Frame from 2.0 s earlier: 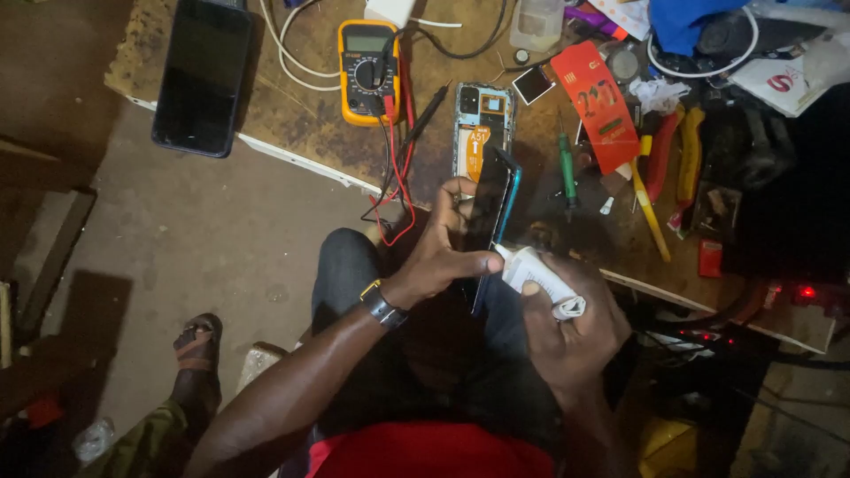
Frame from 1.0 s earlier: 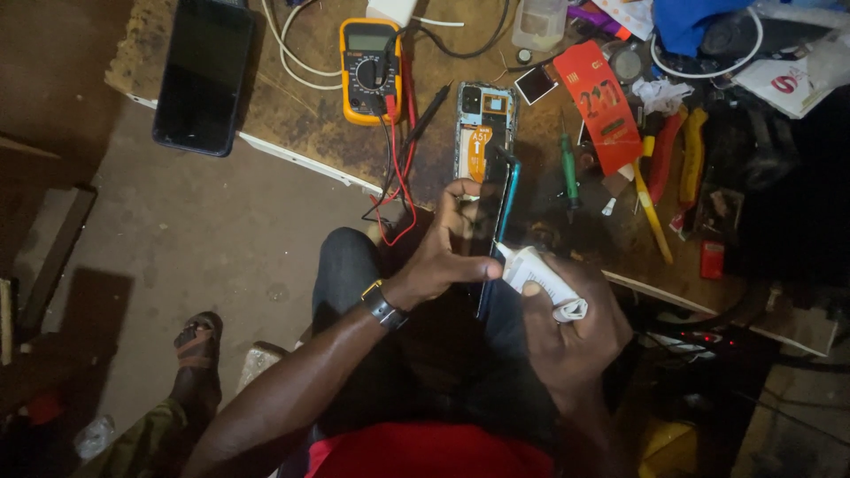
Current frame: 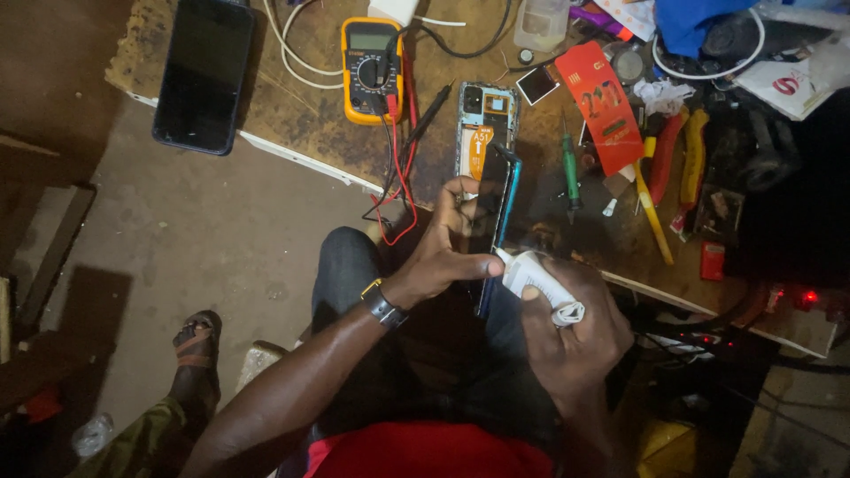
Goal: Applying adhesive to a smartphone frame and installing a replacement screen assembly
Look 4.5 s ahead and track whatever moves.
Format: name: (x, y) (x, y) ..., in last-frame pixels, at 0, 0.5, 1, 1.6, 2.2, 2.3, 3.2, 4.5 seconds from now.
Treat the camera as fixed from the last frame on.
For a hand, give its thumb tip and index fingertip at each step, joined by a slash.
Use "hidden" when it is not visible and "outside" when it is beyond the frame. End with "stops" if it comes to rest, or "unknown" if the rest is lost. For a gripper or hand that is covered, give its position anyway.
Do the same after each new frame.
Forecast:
white adhesive tube: (538, 284) (540, 284) (546, 287) (553, 319) (524, 314) (530, 311) (521, 314) (524, 306)
left hand: (498, 266)/(482, 189) (497, 268)/(482, 187) (495, 267)/(480, 187) (496, 264)/(480, 189) (490, 251)/(483, 189) stops
right hand: (540, 284)/(549, 261) (543, 289)/(548, 265) (541, 288)/(556, 263) (562, 330)/(556, 299) (522, 319)/(512, 288) (528, 313)/(525, 289) (514, 317)/(532, 297) (522, 307)/(534, 290)

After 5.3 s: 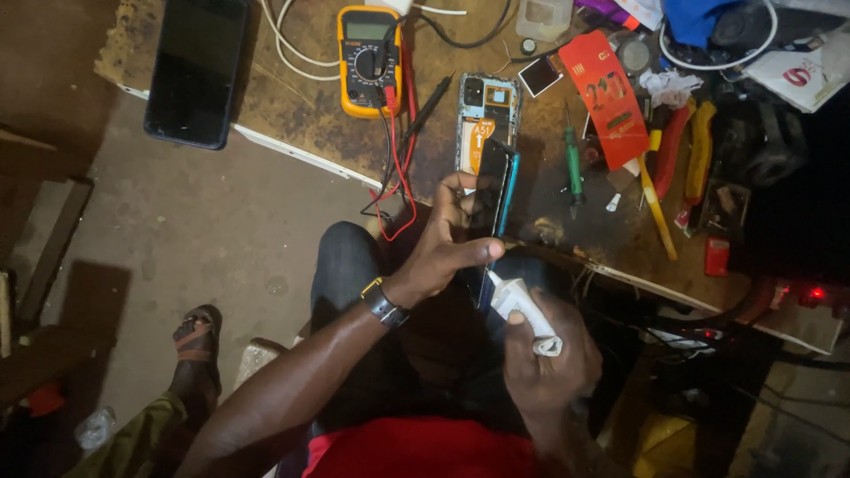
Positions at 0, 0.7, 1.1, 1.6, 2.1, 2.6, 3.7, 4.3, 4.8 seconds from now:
white adhesive tube: (523, 312) (523, 318) (522, 316) (520, 318) (517, 323) (516, 328) (512, 340) stops
right hand: (521, 314)/(534, 296) (522, 320)/(532, 304) (520, 318)/(534, 300) (519, 318)/(529, 302) (515, 323)/(525, 306) (516, 330)/(525, 310) (513, 340)/(523, 325) (510, 343)/(521, 325) (513, 335)/(517, 315)

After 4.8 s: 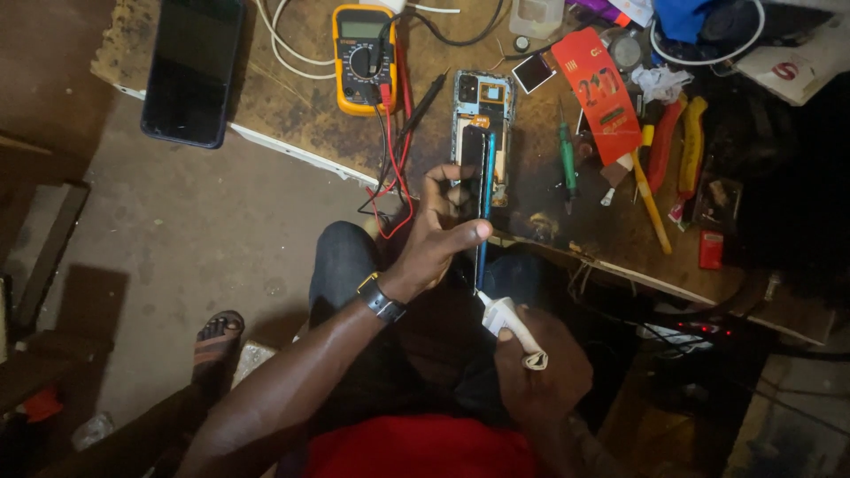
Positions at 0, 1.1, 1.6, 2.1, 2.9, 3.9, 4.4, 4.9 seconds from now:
teal-edged smartphone with black screen: (481, 211) (484, 213) (487, 216) (492, 211) (497, 207) (489, 276) (496, 282) (497, 284)
white adhesive tube: (511, 329) (533, 311) (554, 287) (564, 245) (582, 253) (713, 336) (704, 353) (691, 357)
left hand: (485, 226)/(467, 172) (487, 231)/(464, 173) (494, 241)/(464, 172) (513, 249)/(472, 169) (505, 257)/(459, 172) (488, 277)/(524, 309) (495, 282)/(530, 315) (494, 283)/(529, 313)
right hand: (511, 328)/(515, 309) (529, 311)/(541, 293) (584, 289)/(560, 270) (586, 245)/(580, 229) (603, 256)/(599, 237) (709, 354)/(694, 298) (692, 367)/(688, 315) (674, 322)/(684, 375)

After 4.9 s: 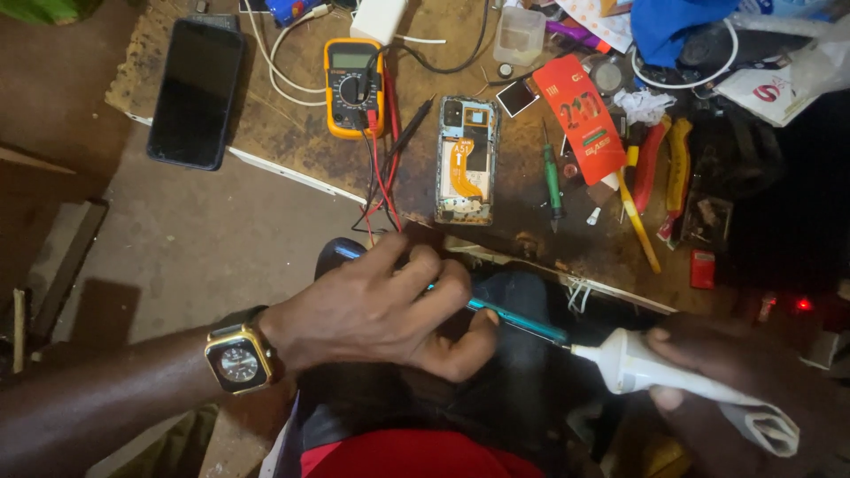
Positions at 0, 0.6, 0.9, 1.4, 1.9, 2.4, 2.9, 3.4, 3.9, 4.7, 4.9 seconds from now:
teal-edged smartphone with black screen: (458, 296) (462, 301) (463, 307) (459, 309) stops
white adhesive tube: (671, 374) (675, 386) (677, 393) (661, 394) (648, 383) (638, 380) (637, 378) (640, 377) (649, 380) (617, 375) (607, 370)
left hand: (457, 295)/(486, 324) (456, 297)/(488, 327) (461, 304)/(492, 335) (462, 309)/(497, 345) (453, 305)/(496, 339) (454, 305)/(493, 345) (463, 310)/(499, 348) stops
right hand: (653, 339)/(664, 392) (698, 425)/(666, 349) (732, 434)/(666, 354) (693, 449)/(644, 359) (645, 422)/(623, 335) (634, 423)/(612, 340) (627, 402)/(605, 338) (625, 392)/(608, 338) (630, 395)/(615, 341) (601, 392)/(588, 339) (584, 379)/(578, 335)

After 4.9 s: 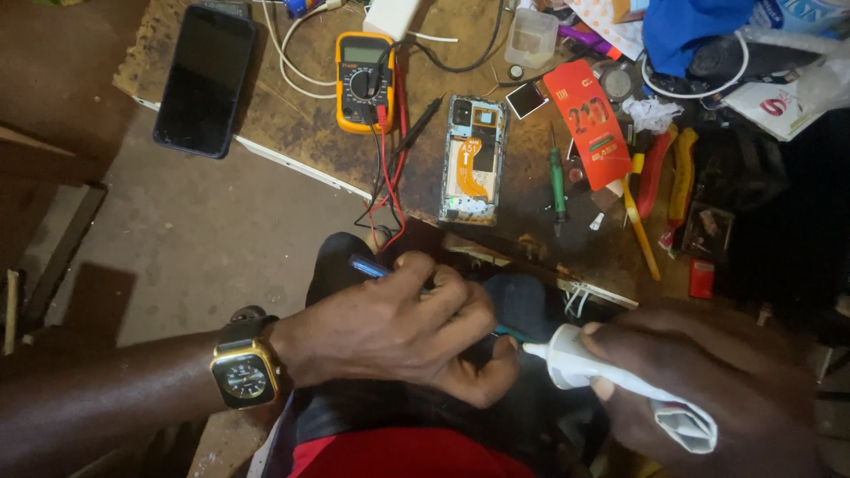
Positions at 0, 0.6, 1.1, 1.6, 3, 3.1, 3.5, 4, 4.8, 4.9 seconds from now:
teal-edged smartphone with black screen: (466, 313) (467, 315) (472, 304) (496, 265) (474, 259) (476, 261) (472, 250) (484, 254) stops
white adhesive tube: (614, 373) (620, 374) (646, 317) (617, 268) (607, 210) stops
left hand: (468, 312)/(505, 351) (468, 313)/(507, 349) (474, 298)/(504, 329) (497, 261)/(524, 270) (470, 256)/(492, 254) (475, 260)/(493, 257) (482, 249)/(497, 245) (484, 271)/(507, 251) (492, 260)/(512, 251) (490, 257)/(515, 260)
right hand: (588, 382)/(585, 338) (595, 384)/(586, 339) (662, 324)/(639, 287) (626, 277)/(610, 249) (601, 268)/(609, 268) (560, 298)/(573, 286) (561, 291)/(557, 256) (534, 307)/(574, 244) (543, 300)/(565, 262) (539, 313)/(576, 267)

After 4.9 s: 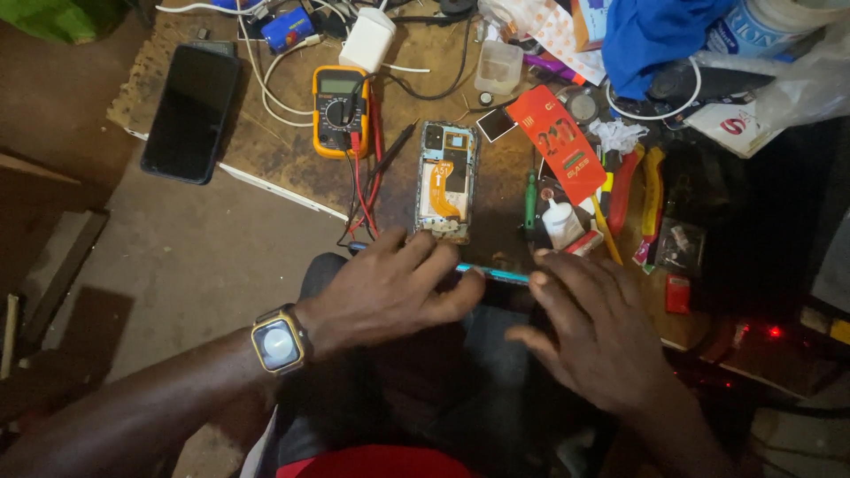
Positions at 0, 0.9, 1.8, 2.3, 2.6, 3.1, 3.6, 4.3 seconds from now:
teal-edged smartphone with black screen: (452, 268) (454, 294) (497, 283) (555, 272) (557, 267) (556, 267) (549, 269) (547, 269)
white adhesive tube: (566, 227) (566, 229) (606, 271) (614, 271) (617, 269) (613, 269) (604, 278) (605, 280)
left hand: (455, 275)/(476, 278) (448, 301)/(480, 319) (504, 301)/(527, 312) (558, 284)/(581, 287) (553, 278)/(582, 286) (546, 274)/(580, 292) (546, 270)/(568, 281) (551, 276)/(563, 282)
right hand: (506, 330)/(535, 283) (567, 240)/(604, 234) (604, 279)/(599, 268) (617, 266)/(622, 261) (621, 270)/(619, 276) (620, 266)/(619, 275) (603, 286)/(621, 267) (606, 287)/(628, 269)

